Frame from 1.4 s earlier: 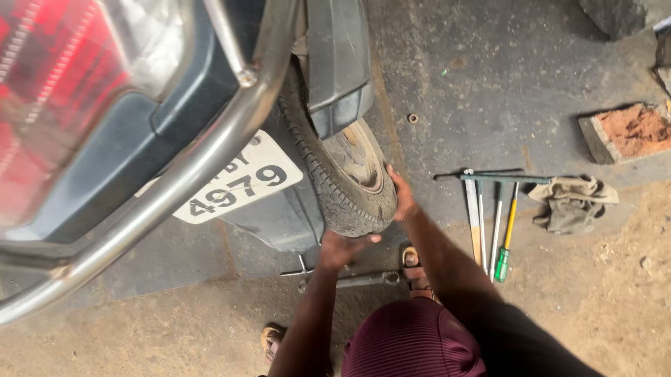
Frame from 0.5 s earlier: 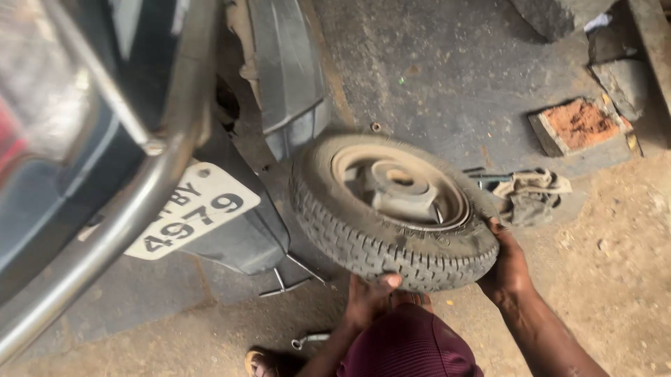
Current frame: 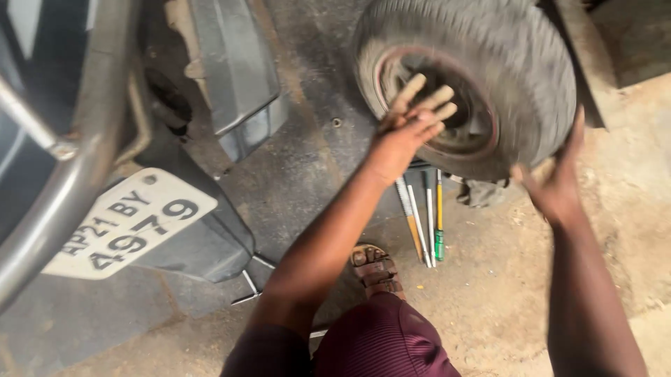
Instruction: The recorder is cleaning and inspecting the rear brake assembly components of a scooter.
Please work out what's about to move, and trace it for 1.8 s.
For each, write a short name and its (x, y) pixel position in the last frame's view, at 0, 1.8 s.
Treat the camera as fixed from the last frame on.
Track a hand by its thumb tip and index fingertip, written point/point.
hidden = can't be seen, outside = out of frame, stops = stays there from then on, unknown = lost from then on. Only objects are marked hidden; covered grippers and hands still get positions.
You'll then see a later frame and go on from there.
scooter wheel with tyre: (461, 89) (489, 26)
left hand: (426, 117)/(423, 83) (327, 304)/(330, 303)
right hand: (509, 169)/(583, 119) (511, 115)/(521, 91)

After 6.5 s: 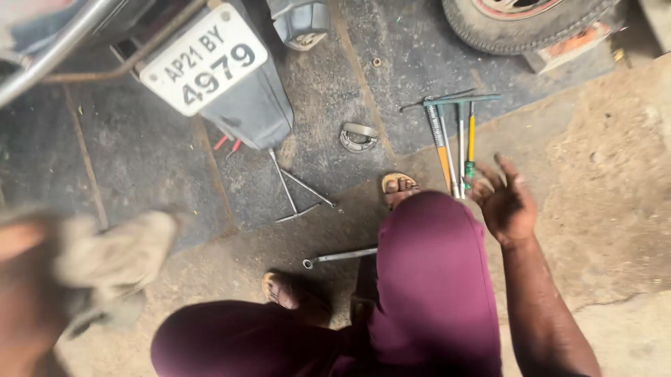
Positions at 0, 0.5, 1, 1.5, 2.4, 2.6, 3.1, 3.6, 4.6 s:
dirty grey rag: hidden (368, 112) (328, 67) (319, 61) (453, 120) (444, 170) (367, 147) (369, 143) (434, 147)
ring-shaped brake shoe assembly: (359, 137) (359, 137) (359, 137) (359, 137) (359, 137) (359, 137) (356, 157) (357, 162) (359, 163)
right hand: (511, 175)/(492, 152) (525, 71)/(403, 17) (358, 129)/(306, 96) (410, 188)/(298, 105) (451, 118)/(458, 113) (443, 139)/(447, 139) (372, 162)/(372, 143) (368, 159)/(373, 142) (427, 159)/(437, 151)

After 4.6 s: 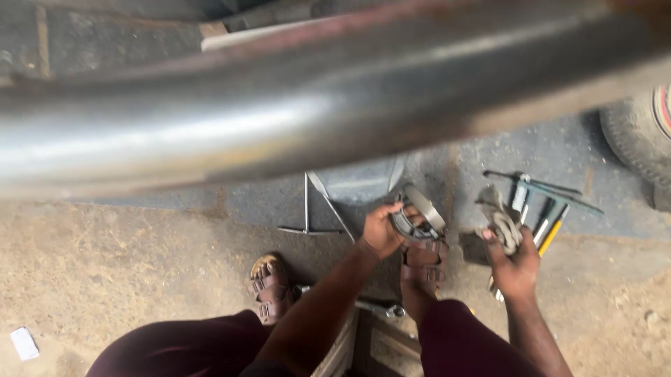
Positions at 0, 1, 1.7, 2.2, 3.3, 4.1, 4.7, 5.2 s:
dirty grey rag: (500, 222) (365, 279) (301, 338) (193, 353) (346, 304) outside (237, 360) (240, 332)
ring-shaped brake shoe assembly: (417, 215) (365, 330) outside hidden outside (212, 343) (176, 359) outside
left hand: (396, 203)/(417, 196) (351, 242)/(378, 234) (159, 310)/(224, 280) (186, 335)/(256, 286) (107, 330)/(148, 309) (202, 285)/(244, 266) (163, 299)/(193, 254) (162, 348)/(190, 287)
right hand: (487, 233)/(499, 227) (383, 302)/(370, 268) outside/(309, 360) outside/(182, 365) (367, 326)/(351, 311) outside (259, 372)/(238, 368) (225, 327)/(220, 311)

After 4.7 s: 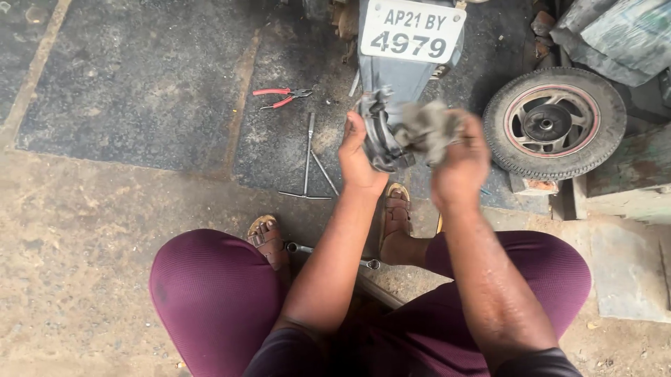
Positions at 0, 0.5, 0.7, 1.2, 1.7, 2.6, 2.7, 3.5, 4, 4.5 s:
dirty grey rag: (430, 128) (409, 134) (372, 168) (436, 147) (455, 142) (459, 119) (465, 105) (422, 150) (404, 142) (468, 124)
ring-shaped brake shoe assembly: (383, 132) (386, 130) (374, 117) (368, 134) (384, 153) (395, 152) (397, 157) (398, 158) (405, 169) (391, 152)
left hand: (348, 114)/(366, 96) (373, 124)/(382, 101) (353, 123)/(367, 102) (339, 112)/(365, 114) (365, 120)/(391, 117) (378, 123)/(394, 120) (384, 130)/(397, 124) (379, 130)/(390, 115) (378, 134)/(396, 116) (373, 128)/(388, 111)
right hand: (444, 133)/(445, 118) (393, 135)/(394, 122) (385, 158)/(383, 132) (437, 162)/(429, 155) (456, 161)/(448, 150) (465, 134)/(458, 112) (417, 145)/(410, 122) (423, 150)/(428, 135) (418, 149)/(416, 125) (491, 112)/(489, 86)

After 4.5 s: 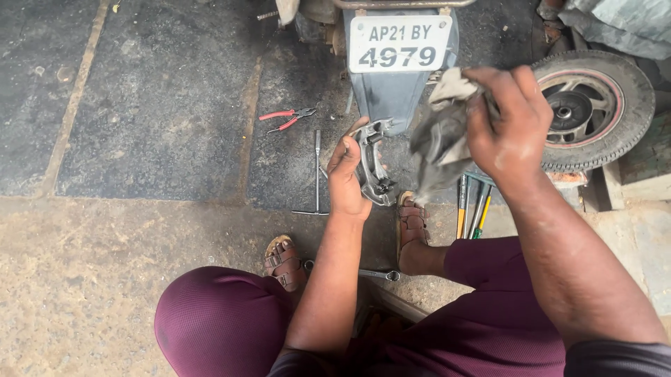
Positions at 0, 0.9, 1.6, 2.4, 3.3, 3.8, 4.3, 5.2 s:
dirty grey rag: (442, 126) (415, 169) (407, 152) (431, 202) (409, 206) (397, 209) stops
ring-shaped brake shoe assembly: (373, 162) (378, 176) (380, 175) (374, 178) (378, 158) (387, 164) (408, 181) (415, 187)
left hand: (349, 142)/(366, 121) (348, 154)/(368, 135) (349, 151)/(372, 128) (347, 160)/(369, 134) (374, 149)/(373, 130) (393, 158)/(368, 135) (389, 157)/(394, 149) (395, 164)/(397, 155)
right hand: (465, 110)/(456, 85) (428, 161)/(416, 132) (430, 148)/(409, 135) (452, 190)/(437, 173) (382, 219)/(381, 181) (395, 179)/(407, 145) (431, 168)/(430, 145) (436, 169)/(438, 152)

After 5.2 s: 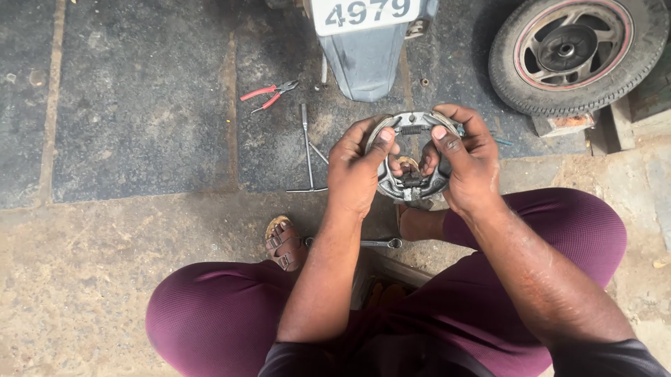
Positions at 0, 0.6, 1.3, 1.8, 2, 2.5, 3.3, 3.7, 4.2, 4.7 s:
dirty grey rag: (396, 181) (396, 181) (396, 181) (396, 181) (396, 181) (396, 181) (396, 181) (396, 181) (417, 193) (409, 108)
ring-shaped brake shoe assembly: (413, 156) (402, 154) (401, 150) (407, 160) (418, 169) (425, 172) (421, 180) (389, 160) (357, 136) (352, 128)
left hand: (389, 132)/(391, 121) (393, 134)/(385, 120) (389, 131)/(381, 120) (397, 139)/(391, 129) (413, 148)/(406, 135) (421, 152)/(414, 136) (414, 169)/(414, 151) (366, 142)/(368, 132) (328, 131)/(331, 123) (326, 119)/(326, 117)
right hand: (436, 133)/(437, 112) (420, 150)/(421, 125) (410, 189)/(411, 165) (423, 173)/(422, 158) (434, 145)/(429, 123) (453, 147)/(447, 129) (442, 174)/(440, 148) (496, 166)/(494, 100) (430, 188)/(428, 179) (398, 162)/(384, 130)

